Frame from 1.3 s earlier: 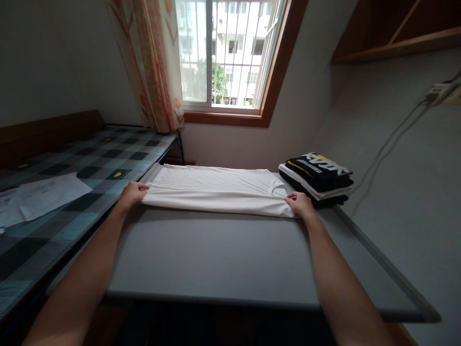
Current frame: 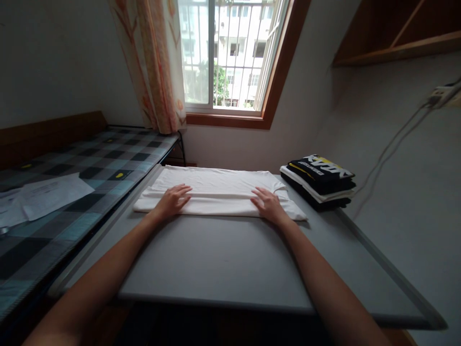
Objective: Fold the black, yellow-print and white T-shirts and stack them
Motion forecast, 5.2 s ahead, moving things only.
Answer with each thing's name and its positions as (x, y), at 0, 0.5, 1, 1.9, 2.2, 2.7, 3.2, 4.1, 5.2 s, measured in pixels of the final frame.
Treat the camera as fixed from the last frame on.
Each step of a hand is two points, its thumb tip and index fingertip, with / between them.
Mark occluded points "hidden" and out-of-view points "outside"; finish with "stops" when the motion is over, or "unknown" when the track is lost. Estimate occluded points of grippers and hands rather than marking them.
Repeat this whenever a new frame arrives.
white T-shirt: (218, 192) (218, 193) (217, 194) (214, 212) (212, 212) (212, 215) (214, 213) stops
left hand: (189, 197)/(191, 189) (191, 200)/(193, 191) (191, 206)/(190, 193) (199, 192)/(199, 184) (198, 191)/(199, 185) (198, 191)/(200, 184) (198, 191)/(200, 185) (213, 187)/(213, 187) (246, 186)/(248, 182)

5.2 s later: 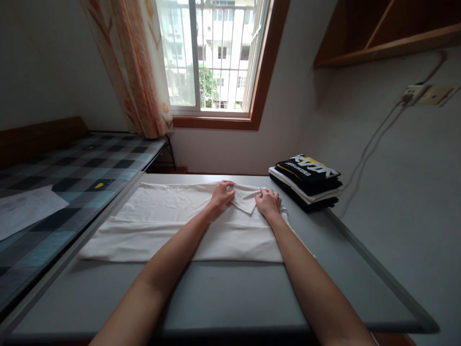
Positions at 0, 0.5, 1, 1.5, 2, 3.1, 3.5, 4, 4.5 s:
left hand: (233, 191)/(236, 186) (233, 192)/(234, 190) (232, 192)/(234, 190) (232, 191)/(234, 190) (231, 192)/(231, 187) (228, 198)/(233, 188) (224, 194)/(227, 190) (236, 193)/(239, 191) (231, 192)/(233, 188)
right hand: (259, 195)/(260, 190) (253, 193)/(256, 194) (244, 210)/(243, 209) (242, 205)/(243, 208) (260, 194)/(261, 192) (243, 212)/(245, 212) (247, 210)/(243, 208) (241, 198)/(243, 189) (242, 198)/(248, 189)

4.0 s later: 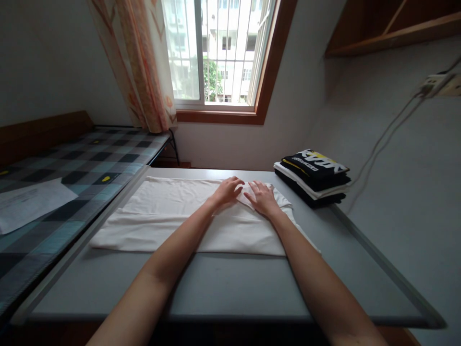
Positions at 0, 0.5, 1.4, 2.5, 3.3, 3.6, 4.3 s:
left hand: (242, 188)/(244, 185) (236, 187)/(238, 183) (154, 182)/(161, 177) (133, 187)/(136, 187) (136, 199)/(136, 201) (132, 207)/(133, 210) (127, 206)/(131, 206)
right hand: (246, 193)/(248, 183) (248, 193)/(253, 184) (265, 185)/(264, 183) (282, 192)/(279, 193) (251, 202)/(251, 205) (256, 215)/(253, 210) (286, 219)/(276, 213)

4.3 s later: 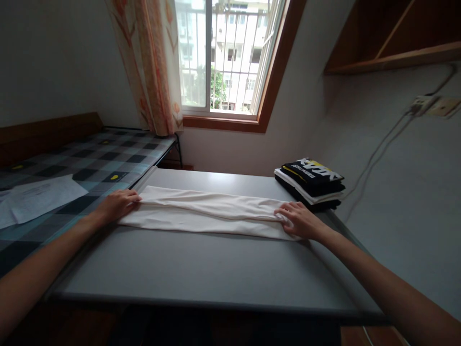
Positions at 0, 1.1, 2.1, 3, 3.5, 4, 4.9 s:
left hand: (138, 202)/(140, 203) (137, 211)/(137, 213) (213, 216)/(215, 201) (212, 215)/(214, 202) (212, 216)/(214, 203) (208, 214)/(206, 199) (181, 194)/(178, 186)
right hand: (284, 221)/(275, 215) (286, 212)/(285, 213) (237, 206)/(243, 197) (279, 203)/(277, 203) (251, 206)/(254, 197) (253, 205)/(257, 196) (255, 204)/(256, 196)

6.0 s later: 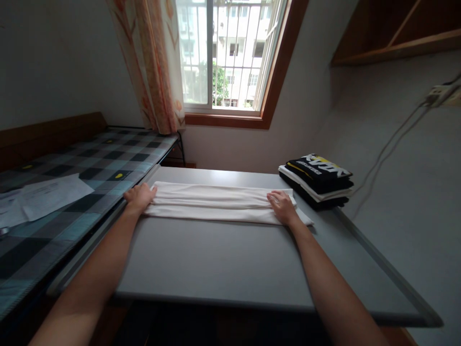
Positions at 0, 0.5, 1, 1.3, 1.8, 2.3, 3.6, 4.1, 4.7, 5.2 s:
white T-shirt: (220, 202) (220, 201) (223, 201) (232, 202) (234, 204) (234, 204) (223, 204) stops
right hand: (268, 196)/(265, 196) (268, 197)/(266, 197) (267, 199)/(264, 198) (267, 199)/(265, 198) (267, 200)/(265, 198) (267, 200)/(264, 198) (256, 203)/(254, 201) stops

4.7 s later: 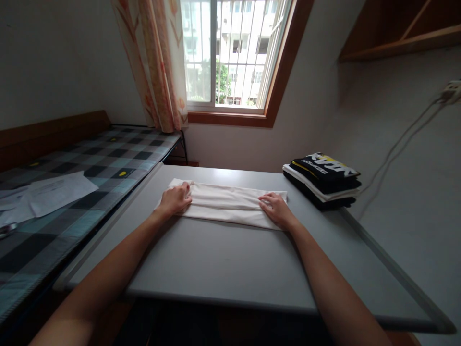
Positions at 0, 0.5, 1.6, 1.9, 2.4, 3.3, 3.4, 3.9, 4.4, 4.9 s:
left hand: (189, 196)/(187, 192) (192, 197)/(193, 195) (188, 198)/(191, 190) (189, 196)/(194, 184) (189, 196)/(193, 191) (190, 196)/(187, 196) (190, 196)/(187, 197) (191, 197)/(189, 197) (191, 197)/(193, 189) (192, 196)/(194, 193)

